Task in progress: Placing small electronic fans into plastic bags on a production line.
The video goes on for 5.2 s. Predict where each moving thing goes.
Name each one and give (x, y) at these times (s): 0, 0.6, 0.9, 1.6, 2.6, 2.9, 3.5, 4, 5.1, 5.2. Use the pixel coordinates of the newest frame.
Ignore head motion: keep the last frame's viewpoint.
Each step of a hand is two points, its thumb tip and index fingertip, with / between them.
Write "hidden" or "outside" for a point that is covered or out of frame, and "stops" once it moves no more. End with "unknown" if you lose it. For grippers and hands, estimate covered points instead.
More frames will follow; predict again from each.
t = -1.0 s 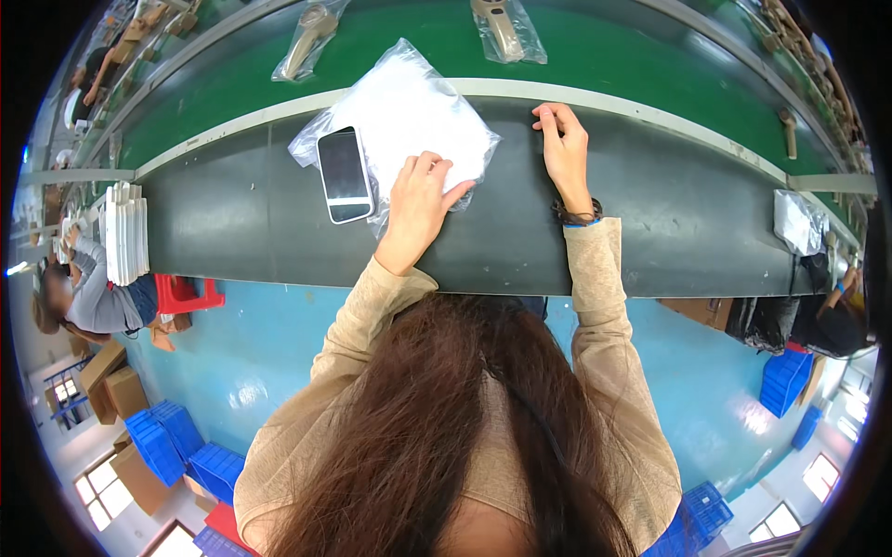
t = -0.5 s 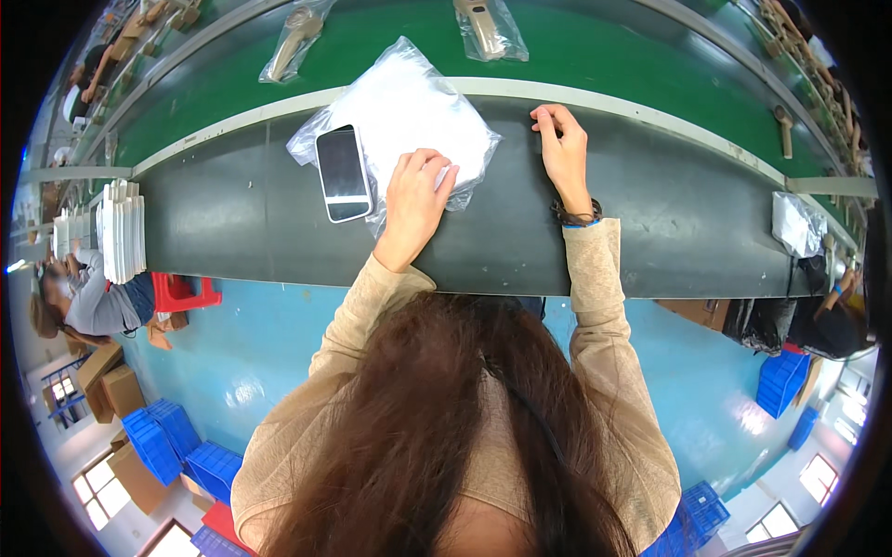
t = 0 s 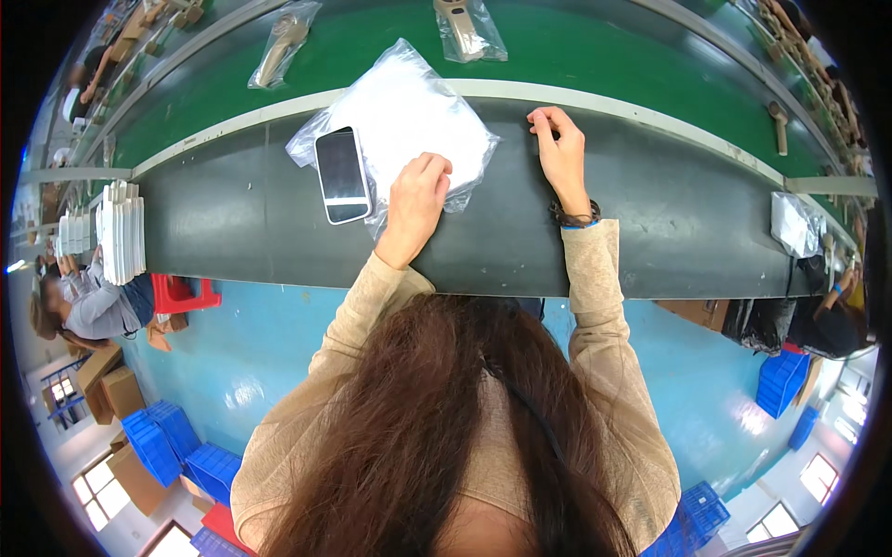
tan handheld fan: (778, 125) (778, 125) (778, 125) (778, 125) (778, 125) (778, 125) (711, 83) (659, 60) (431, 139) (432, 142)
left hand: (442, 177)/(446, 162) (438, 176)/(443, 159) (436, 175)/(441, 169) (442, 173)/(448, 156) (441, 174)/(440, 154) (435, 176)/(438, 158) (447, 182)/(453, 160) (437, 172)/(442, 144) (424, 160)/(438, 94) (418, 154)/(435, 89)
right hand: (537, 113)/(533, 115) (534, 115)/(531, 119) (552, 116)/(553, 107) unknown

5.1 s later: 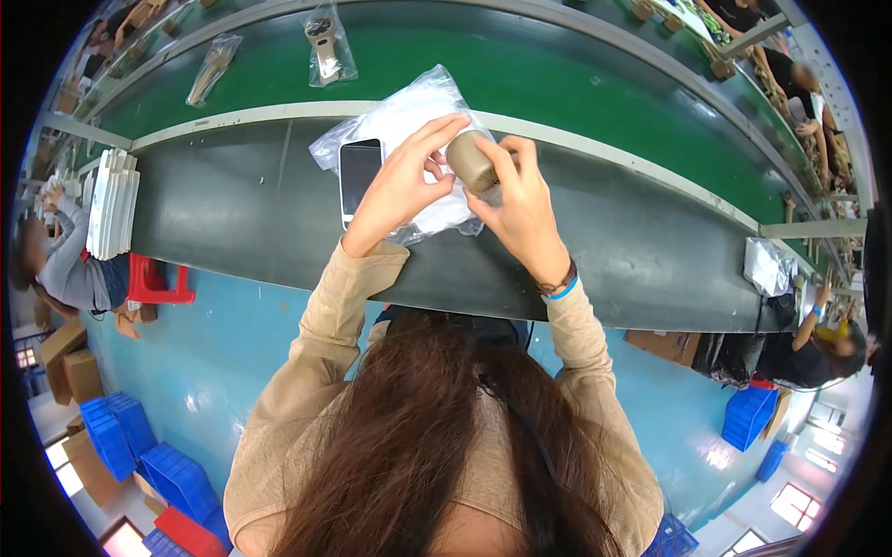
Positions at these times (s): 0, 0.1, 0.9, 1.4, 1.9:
tan handheld fan: (471, 160) (468, 163) (506, 164) (582, 80) (566, 71)
clear plastic bag: (452, 178) (455, 180) (506, 158) (578, 88) (562, 74)
left hand: (449, 180)/(474, 120) (444, 174)/(472, 115) (463, 151)/(478, 108) (474, 211)/(473, 201) (467, 209)/(465, 199)
right hand: (473, 193)/(484, 143) (468, 184)/(471, 130) (526, 105)/(524, 107) (604, 37)/(604, 44) (621, 95)/(620, 88)

